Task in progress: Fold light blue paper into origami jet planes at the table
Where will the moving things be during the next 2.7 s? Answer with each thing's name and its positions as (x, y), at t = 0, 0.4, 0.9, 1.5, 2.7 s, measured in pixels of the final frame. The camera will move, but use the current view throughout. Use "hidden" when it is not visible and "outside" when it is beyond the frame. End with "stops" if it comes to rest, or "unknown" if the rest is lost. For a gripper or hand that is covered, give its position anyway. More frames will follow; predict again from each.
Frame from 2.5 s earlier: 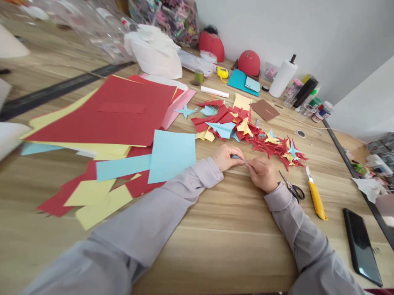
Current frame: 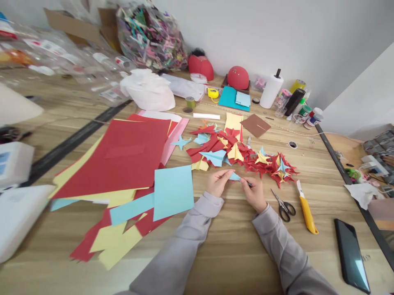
small folded light blue paper: (235, 177) (229, 175) (233, 171) (233, 172) (226, 177)

